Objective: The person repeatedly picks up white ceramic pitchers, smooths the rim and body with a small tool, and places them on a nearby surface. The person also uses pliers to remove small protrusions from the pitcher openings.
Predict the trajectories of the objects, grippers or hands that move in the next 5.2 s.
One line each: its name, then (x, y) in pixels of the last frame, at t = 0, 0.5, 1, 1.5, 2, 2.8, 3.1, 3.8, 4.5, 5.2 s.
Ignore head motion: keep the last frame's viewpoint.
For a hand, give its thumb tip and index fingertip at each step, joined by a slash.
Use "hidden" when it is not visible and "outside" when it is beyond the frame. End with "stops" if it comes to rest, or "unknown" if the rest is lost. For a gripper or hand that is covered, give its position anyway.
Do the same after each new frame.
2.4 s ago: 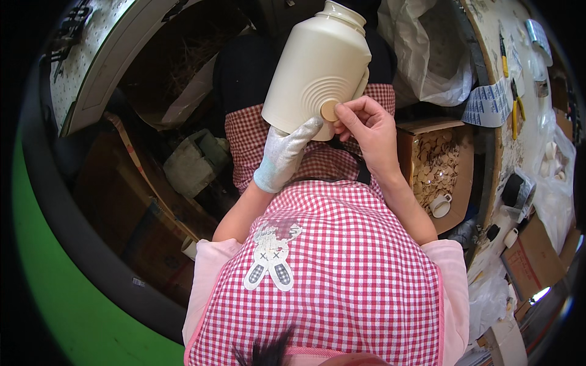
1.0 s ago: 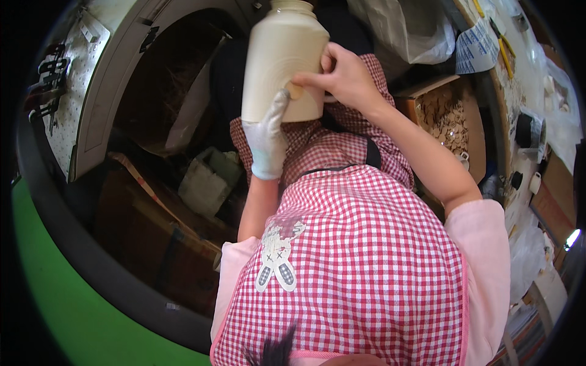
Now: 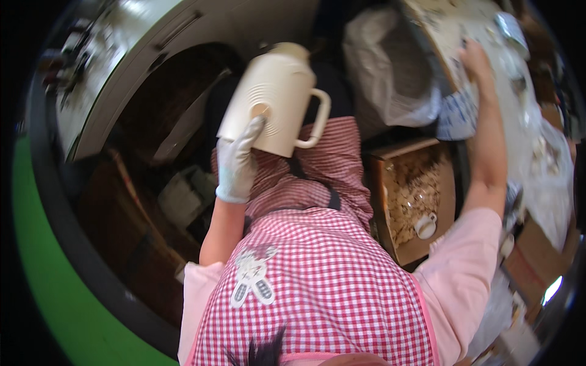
cream pitcher with handle: (269, 101) (262, 115) (258, 123) (256, 123) (274, 120) (110, 116) hidden hidden hidden hidden
yellow and black utility knife: (467, 50) (292, 121) (283, 142) (281, 143) (355, 103) (463, 44) (470, 64) stops
round tan disc: (260, 112) (269, 117) (271, 124) (271, 124) (255, 153) (165, 139) hidden hidden hidden hidden
left hand: (258, 120)/(256, 104) (250, 132)/(263, 121) (256, 138)/(267, 131) (262, 139)/(267, 132) (254, 153)/(250, 136) (116, 161)/(93, 148) unknown
right hand: (462, 46)/(464, 39) (310, 124)/(294, 106) (300, 147)/(277, 126) (300, 134)/(289, 120) (334, 92)/(347, 53) (448, 37)/(461, 38) (417, 27)/(420, 16) (343, 88)/(343, 78) (375, 107)/(368, 94) (291, 125)/(285, 117)

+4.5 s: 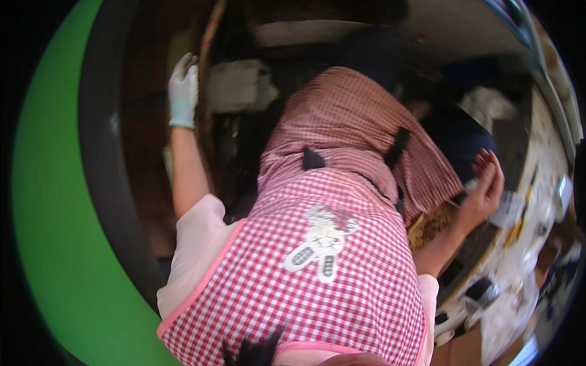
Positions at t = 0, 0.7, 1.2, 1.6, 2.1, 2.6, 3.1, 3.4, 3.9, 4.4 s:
cream pitcher with handle: hidden hidden (331, 19) (433, 160) (455, 174) (374, 68) (388, 86) (365, 108) (365, 79) (361, 107)
yellow and black utility knife: (531, 186) (531, 186) (531, 186) (531, 186) (533, 183) (508, 151) (449, 132) (404, 159) (435, 140) (432, 136)
branched cream plastic sprue: hidden hidden hidden (440, 115) (454, 141) (358, 61) (393, 114) (384, 201) (371, 127) (374, 158)
left hand: (190, 65)/(189, 54) (183, 155)/(181, 150) (329, 111)/(317, 93) (429, 124)/(426, 75) (452, 176)/(447, 138) (379, 110)/(373, 68) (396, 143)/(406, 115) (389, 175)/(383, 167) (392, 142)/(381, 133) (360, 168)/(377, 158)
right hand: (490, 164)/(488, 151) (431, 121)/(428, 111) (438, 98)/(406, 75) (436, 154)/(441, 94) (530, 186)/(531, 184) (522, 146)/(511, 132) (437, 141)/(455, 143) (404, 181)/(404, 181) (402, 147)/(420, 146) (407, 137)/(416, 121)

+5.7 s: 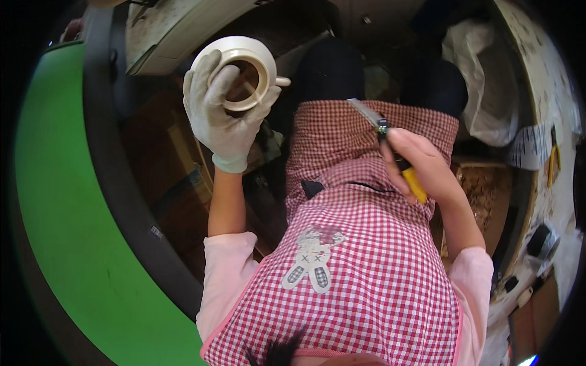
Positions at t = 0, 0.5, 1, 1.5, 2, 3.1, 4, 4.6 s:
cream pitcher with handle: (236, 73) (238, 60) (284, 90) (294, 81) (301, 96) (315, 109) (370, 67) (388, 105)
yellow and black utility knife: (392, 150) (546, 83) (547, 88) stops
translucent white sealing ring: hidden hidden hidden hidden (493, 90) (345, 121) hidden hidden
left hand: (282, 85)/(243, 74) (222, 67)/(161, 55) (238, 77)/(195, 54) (265, 66)/(220, 39) (283, 92)/(208, 49) (372, 146)/(335, 67) (273, 68)/(260, 49) (345, 110)/(372, 84)
right hand: (391, 130)/(386, 158) (542, 82)/(539, 84) (495, 73)/(493, 73) (471, 101)/(470, 99) (484, 96)/(486, 97) (365, 143)/(348, 132) (457, 60)/(438, 66) outside

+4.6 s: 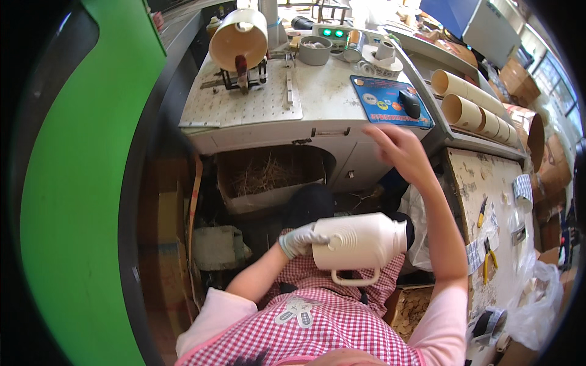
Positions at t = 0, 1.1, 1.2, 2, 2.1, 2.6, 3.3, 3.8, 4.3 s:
cream pitcher with handle: (240, 39) (464, 101) (464, 104) hidden hidden hidden hidden hidden hidden
cream pitcher with handle: (357, 242) (354, 248) (355, 247) (352, 248) (350, 248) (347, 230) (355, 234) (350, 228) (356, 232)
round tan disc: hidden hidden hidden hidden hidden hidden (407, 268) (356, 251) (361, 251)
left hand: (329, 241)/(348, 226) (320, 249)/(333, 240) (321, 249)/(333, 240) (322, 247)/(331, 237) (318, 245)/(325, 233) (312, 245)/(318, 228) (336, 245)/(342, 237) (341, 252)/(343, 240) (348, 251)/(351, 241)
right hand: (376, 131)/(369, 137) (475, 116)/(471, 118) (476, 120)/(471, 121) (452, 103)/(468, 104) (450, 106)/(466, 106) (409, 304)/(413, 305) (410, 272)/(410, 265) (361, 253)/(361, 244) (367, 257)/(365, 245)

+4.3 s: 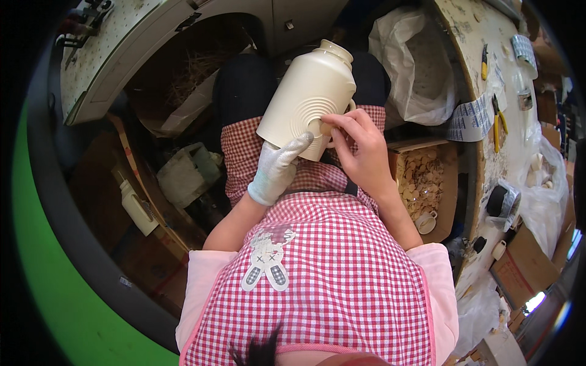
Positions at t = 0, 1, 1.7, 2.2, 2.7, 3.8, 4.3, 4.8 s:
cream pitcher with handle: (308, 101) (307, 99) (312, 104) (299, 99) (302, 94) (305, 87) (306, 100) (303, 98)
round tan disc: (325, 126) (311, 129) (308, 128) (289, 117) (284, 111) hidden hidden hidden
left hand: (304, 132)/(307, 114) (287, 132)/(297, 119) (294, 129)/(299, 116) (276, 118)/(282, 107) (277, 123)/(280, 108) (267, 105)/(273, 89) (280, 130)/(280, 103) (273, 124)/(275, 100)
right hand: (336, 131)/(328, 116) (314, 128)/(318, 135) (311, 124)/(313, 135) (294, 116)/(321, 117) (292, 117)/(319, 111) (407, 124)/(404, 121) (491, 96)/(490, 97) (469, 46)/(469, 45)

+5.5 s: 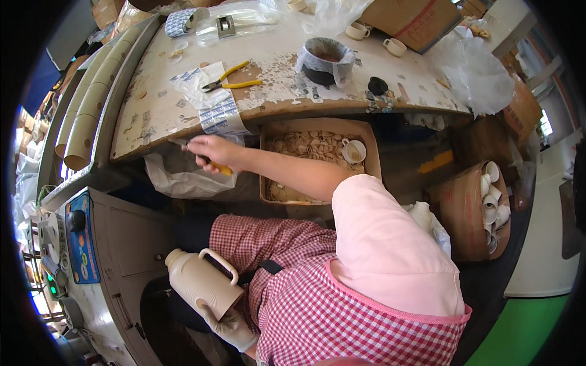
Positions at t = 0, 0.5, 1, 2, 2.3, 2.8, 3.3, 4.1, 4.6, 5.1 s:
cream pitcher with handle: (202, 283) (209, 293) (206, 292) (207, 291) (210, 282) (211, 291) (211, 285) (214, 261) (205, 240) (204, 289)
yellow and black utility knife: (203, 158) (217, 290) (217, 294) hidden hidden (226, 295) (221, 261) (217, 201) (223, 205) (159, 118)
round tan disc: hidden (211, 289) (210, 289) (211, 289) (213, 287) (216, 283) (219, 277) (217, 294) (214, 257) (241, 300)
left hand: (217, 309)/(199, 300) (215, 304)/(209, 290) (215, 304)/(210, 290) (223, 298)/(214, 291) (216, 300)/(222, 292) (221, 294)/(218, 285) (226, 285)/(231, 282) (212, 295)/(206, 280) (193, 291)/(195, 276) (218, 322)/(205, 317)
right hand: (190, 148)/(186, 151) (230, 275)/(211, 277) (233, 283)/(209, 287) (231, 297)/(227, 291) (231, 288)/(221, 288) (236, 283)/(216, 284) (243, 274)/(219, 279) (203, 235)/(196, 198) (205, 177)/(199, 166) (153, 132)/(165, 111)

